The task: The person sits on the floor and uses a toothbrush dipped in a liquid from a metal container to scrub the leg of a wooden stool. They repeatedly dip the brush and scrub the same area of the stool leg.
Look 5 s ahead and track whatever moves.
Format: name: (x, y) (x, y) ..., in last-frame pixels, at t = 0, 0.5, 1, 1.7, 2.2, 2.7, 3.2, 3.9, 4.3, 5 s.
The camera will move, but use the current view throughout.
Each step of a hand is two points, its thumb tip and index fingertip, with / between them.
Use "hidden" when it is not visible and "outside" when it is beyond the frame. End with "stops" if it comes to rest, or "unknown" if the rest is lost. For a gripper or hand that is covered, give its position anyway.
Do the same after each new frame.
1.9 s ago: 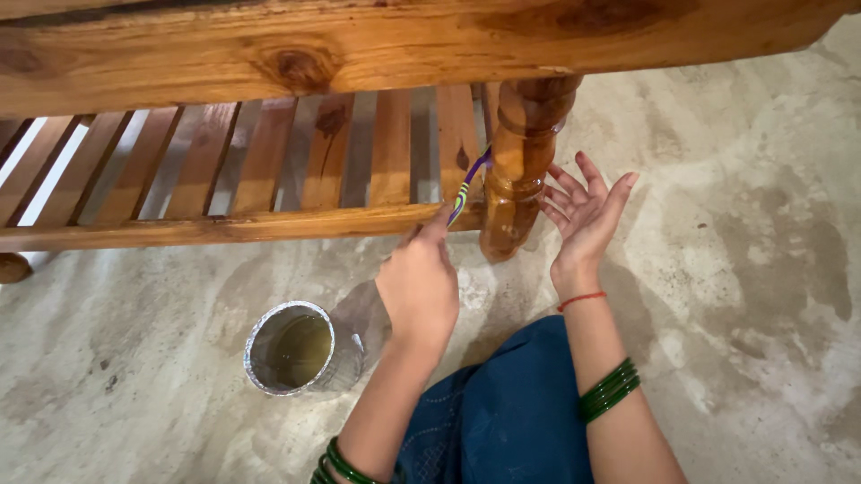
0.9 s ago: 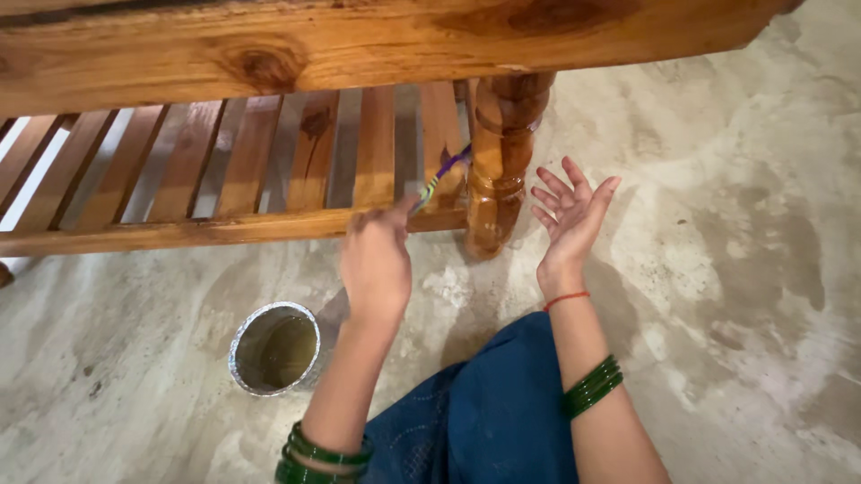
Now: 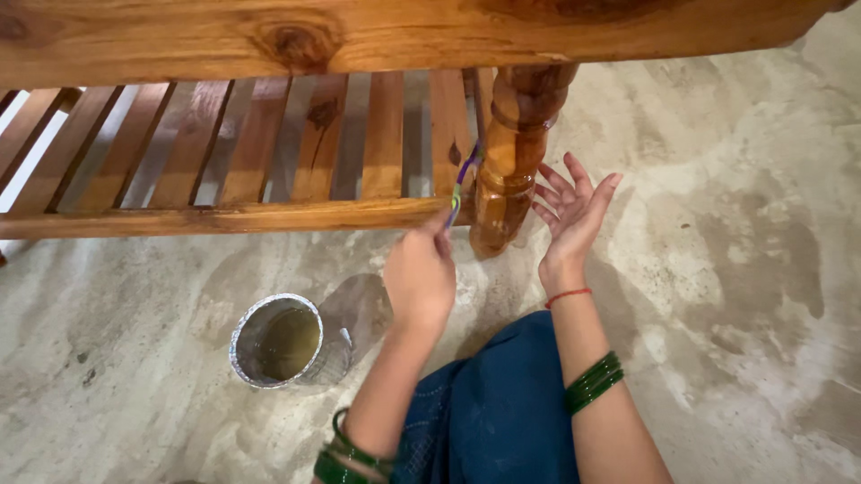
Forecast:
purple and green toothbrush: (455, 207) (436, 195) (441, 185) (456, 214) (471, 218) (545, 269) (596, 200) (573, 182) (553, 170) (585, 182)
left hand: (440, 232)/(448, 207) (409, 221)/(431, 192) (414, 206)/(439, 179) (446, 242)/(450, 216) (475, 248)/(470, 221) (547, 301)/(550, 278) (496, 242)/(462, 183) (476, 287)/(442, 176) (469, 282)/(443, 175) (467, 280)/(443, 177)
right hand: (617, 179)/(563, 155) (618, 178)/(565, 153) (617, 181)/(564, 157) (614, 183)/(564, 162) (602, 179)/(562, 166) (542, 250)/(514, 261) (584, 191)/(581, 177) (568, 183)/(557, 161) (561, 170)/(541, 158) (593, 183)/(564, 157)

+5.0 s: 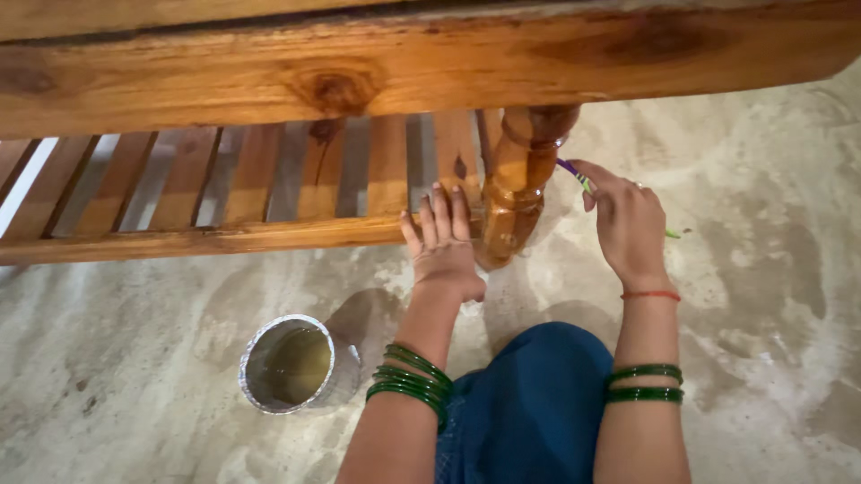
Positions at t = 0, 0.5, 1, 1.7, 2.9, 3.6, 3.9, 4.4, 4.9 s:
purple and green toothbrush: (595, 191) (599, 215) (571, 178) (581, 205) (486, 262) (452, 241) (447, 254) (441, 243) (431, 238)
left hand: (476, 291)/(449, 188) (473, 289)/(449, 188) (470, 286)/(450, 186) (467, 279)/(448, 184) (473, 281)/(476, 266) (438, 255)/(441, 240) (430, 265)/(438, 249) (423, 259)/(431, 239) (421, 255)/(424, 236)
right hand: (603, 192)/(573, 166) (596, 215)/(584, 196) (567, 175)/(555, 156) (567, 203)/(562, 189) (561, 216)/(564, 220) (619, 188)/(535, 193) stops

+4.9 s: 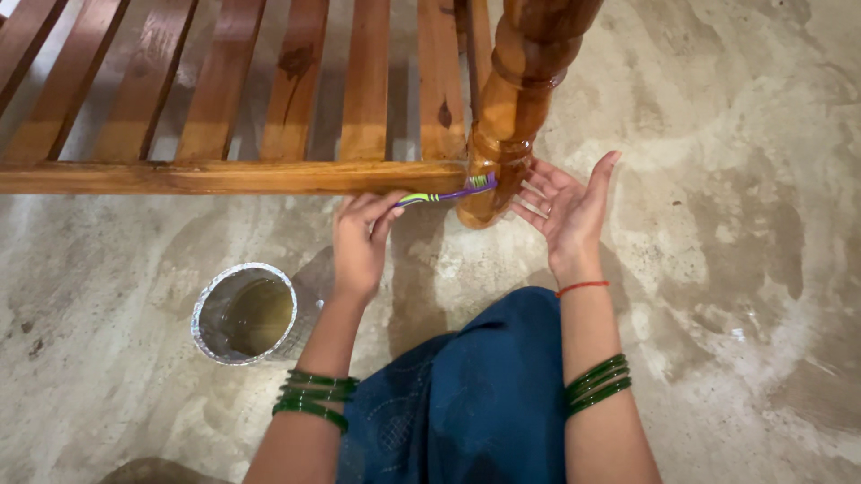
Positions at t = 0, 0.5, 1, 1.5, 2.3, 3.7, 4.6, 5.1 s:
purple and green toothbrush: (412, 200) (415, 206) (430, 223) (437, 229) (426, 228) (427, 236) (429, 233) (425, 230)
left hand: (399, 217)/(404, 197) (402, 221)/(408, 201) (413, 231)/(426, 214) (423, 241)/(434, 221) (415, 235)/(422, 222) (412, 242)/(421, 236) (420, 241)/(427, 233) (411, 240)/(420, 229)
right hand: (621, 156)/(526, 162) (623, 156)/(527, 161) (622, 156)/(527, 160) (622, 157)/(523, 159) (624, 159)/(528, 159) (573, 160)/(517, 173) stops

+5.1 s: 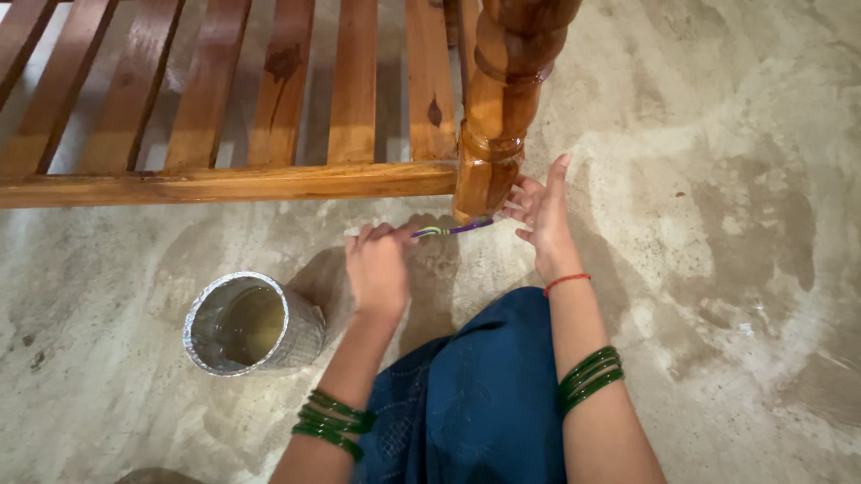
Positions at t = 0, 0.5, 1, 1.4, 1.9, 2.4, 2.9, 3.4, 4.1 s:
purple and green toothbrush: (421, 233) (419, 235) (188, 334) (219, 345) (217, 337) (258, 328) (209, 343) (228, 336) (249, 298)
left hand: (407, 244)/(416, 231) (408, 245)/(408, 242) (159, 359)/(140, 325) (186, 354)/(196, 329) (170, 343)/(161, 311) (222, 331)/(224, 301) (162, 368)/(158, 338) (183, 362)/(180, 337) (202, 339)/(179, 306)
right hand: (566, 158)/(513, 175) (556, 157)/(509, 166) (416, 205)/(385, 182) (312, 253)/(302, 211) (320, 249)/(328, 208) (318, 250)/(323, 209) (317, 246)/(320, 208) (322, 244)/(321, 208) (573, 196)/(563, 182)

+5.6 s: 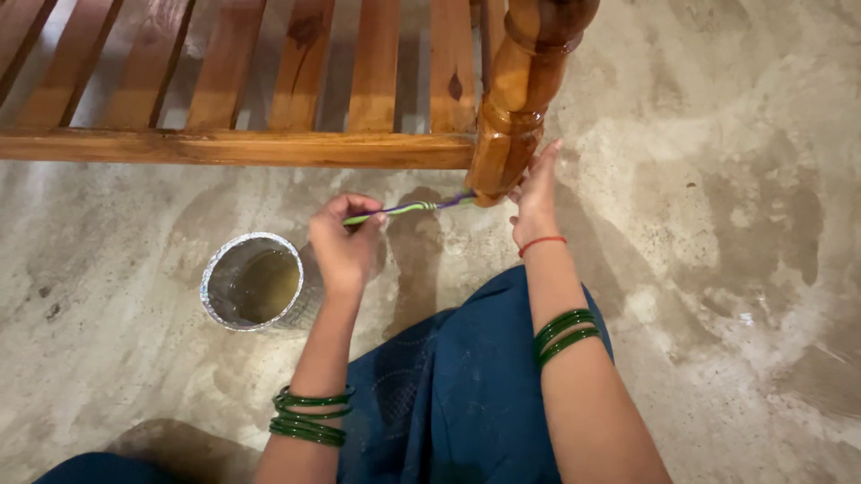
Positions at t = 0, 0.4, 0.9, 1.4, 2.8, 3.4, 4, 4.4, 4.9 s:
purple and green toothbrush: (408, 208) (466, 214) (490, 206) (527, 199) (531, 191) (527, 194) (544, 212) (543, 239) (454, 248)
left hand: (383, 215)/(376, 209) (440, 221)/(444, 213) (471, 225)/(472, 210) (450, 191)/(415, 117) (425, 186)/(416, 115) (426, 189)/(417, 117) (430, 190)/(426, 124) (487, 231)/(465, 208) (453, 260)/(453, 252)
right hand: (558, 142)/(528, 150) (566, 147)/(520, 158) (507, 188)/(499, 198) (515, 195)/(511, 204) (526, 190)/(520, 196) (520, 190)/(517, 208) (525, 215)/(524, 218) (532, 218)/(525, 223) (571, 161)/(558, 158)

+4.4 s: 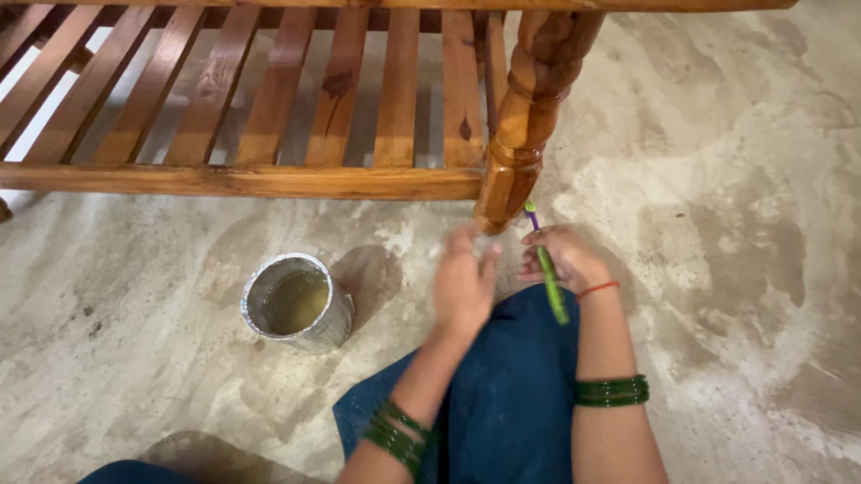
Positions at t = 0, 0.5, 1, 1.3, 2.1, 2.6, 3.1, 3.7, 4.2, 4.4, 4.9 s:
purple and green toothbrush: (543, 258) (464, 263) (464, 233) (468, 230) (465, 221) (465, 227) (464, 225) (454, 205) (448, 204) (445, 220) (441, 207)
left hand: (494, 247)/(474, 228) (463, 273)/(463, 267) (457, 235)/(464, 239) (461, 234)/(473, 239) (462, 227)/(470, 232) (465, 234)/(473, 240) (463, 235)/(470, 239) (454, 210)/(453, 209) (452, 207)/(449, 204) (446, 235)/(441, 228) (440, 217)/(436, 200)
right hand: (534, 239)/(527, 244) (566, 188)/(555, 186) (564, 177)/(535, 160) (566, 180)/(545, 151) (562, 181)/(543, 151) (559, 181)/(544, 152) (556, 183)/(547, 153) (557, 182)/(545, 152) (557, 181)/(544, 151) (532, 181)/(559, 141) (494, 201)/(509, 147)

